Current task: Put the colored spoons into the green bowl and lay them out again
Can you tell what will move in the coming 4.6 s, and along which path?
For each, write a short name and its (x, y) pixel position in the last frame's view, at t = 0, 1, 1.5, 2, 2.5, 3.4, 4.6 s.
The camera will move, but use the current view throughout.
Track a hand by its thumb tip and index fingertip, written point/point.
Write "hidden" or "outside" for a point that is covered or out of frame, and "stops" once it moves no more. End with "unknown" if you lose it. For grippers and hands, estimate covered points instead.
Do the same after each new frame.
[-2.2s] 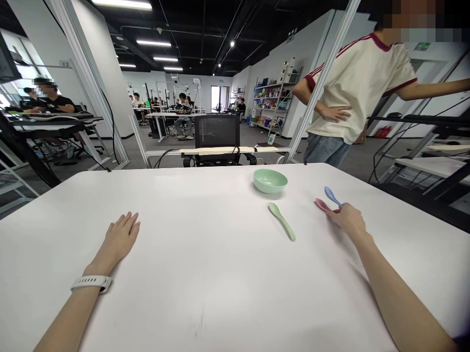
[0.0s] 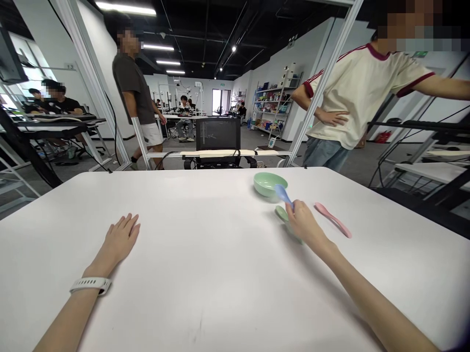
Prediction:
blue plastic spoon: (288, 200) (245, 224) (245, 224) (245, 223) (245, 223) stops
right hand: (287, 204)/(285, 211) (246, 223)/(246, 227) (245, 223)/(248, 227) (246, 224)/(247, 226) (242, 223)/(247, 226) (284, 218)/(291, 219) (284, 217)/(289, 217)

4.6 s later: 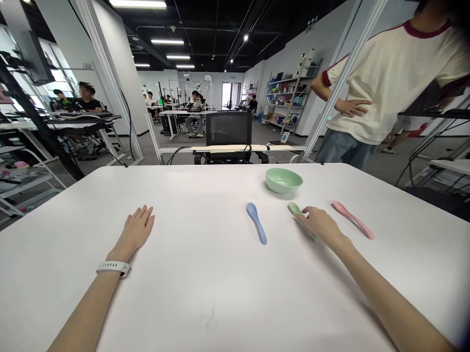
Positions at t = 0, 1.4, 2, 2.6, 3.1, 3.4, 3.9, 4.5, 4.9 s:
blue plastic spoon: (258, 223) (258, 223) (258, 223) (258, 223) (257, 221) (273, 198) (281, 179) (291, 185) (291, 185)
right hand: (297, 214)/(302, 215) (305, 207)/(298, 203) (305, 207)/(299, 203) (310, 200)/(303, 195) (250, 224)/(246, 215) (271, 203)/(267, 196) (281, 180)/(279, 183) (297, 177)/(293, 173) (310, 211)/(302, 207)

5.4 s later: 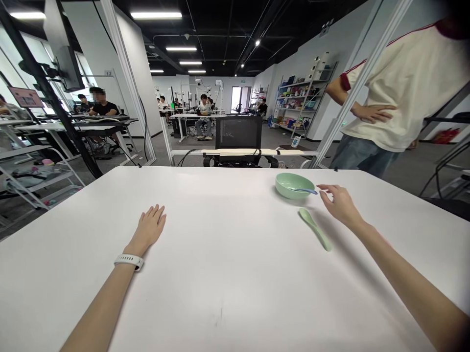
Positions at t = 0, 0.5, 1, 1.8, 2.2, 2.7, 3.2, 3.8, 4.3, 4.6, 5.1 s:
blue plastic spoon: (303, 191) (298, 187) (317, 174) (289, 220) (276, 221) (310, 219) (319, 224) (321, 225) stops
green plastic spoon: (315, 228) (315, 228) (315, 228) (292, 236) (277, 233) (277, 228) stops
right hand: (320, 191)/(313, 188) (294, 188)/(296, 191) (315, 179)/(316, 178) (286, 223)/(291, 229) (274, 224)/(277, 229) (307, 218)/(309, 223) (314, 223)/(319, 226) (317, 225)/(321, 226) (316, 225)/(318, 226) (308, 218)/(310, 213) (273, 239)/(268, 226)

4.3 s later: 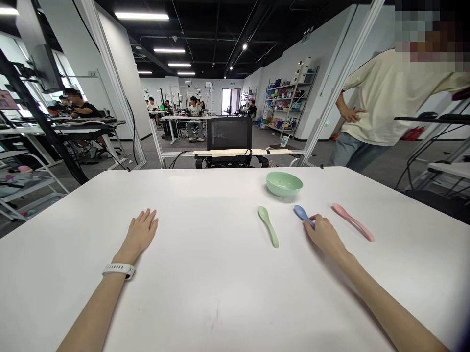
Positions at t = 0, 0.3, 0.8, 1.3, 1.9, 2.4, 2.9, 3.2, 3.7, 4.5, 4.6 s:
right hand: (305, 221)/(308, 221) (298, 214)/(300, 210) (265, 237)/(261, 224) (265, 236)/(260, 223) (266, 235)/(260, 223) (280, 220)/(274, 209) (314, 213)/(306, 213) (314, 214)/(306, 213) (314, 213)/(306, 211) (308, 222)/(306, 215) unknown

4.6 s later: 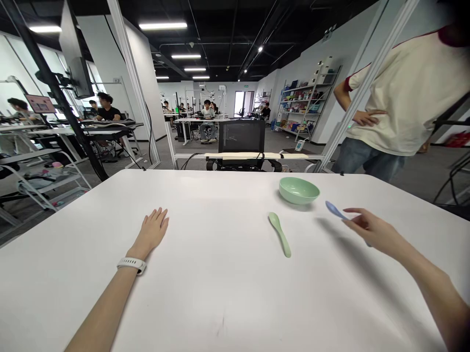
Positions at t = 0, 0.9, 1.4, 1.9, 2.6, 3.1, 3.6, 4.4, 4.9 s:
blue plastic spoon: (325, 224) (302, 193) (307, 193) (307, 193) (310, 183) (328, 232) (323, 232) stops
pink plastic spoon: (378, 235) (378, 235) (378, 235) (378, 235) (378, 235) (378, 235) (378, 235) (372, 230) (350, 217)

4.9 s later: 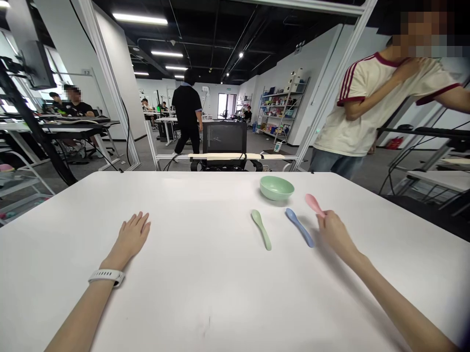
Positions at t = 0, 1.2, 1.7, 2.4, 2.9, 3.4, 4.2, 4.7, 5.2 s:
green plastic spoon: (262, 229) (325, 222) (327, 222) (332, 224) stops
pink plastic spoon: (320, 211) (332, 221) (312, 207) (263, 228) (262, 225) (258, 225) stops
right hand: (318, 215)/(315, 218) (324, 219)/(332, 227) (309, 209)/(309, 211) (263, 228)/(266, 237) (261, 224)/(268, 237) (256, 223)/(265, 239) (257, 223)/(265, 239) (321, 212)/(331, 218) (327, 214)/(334, 226)

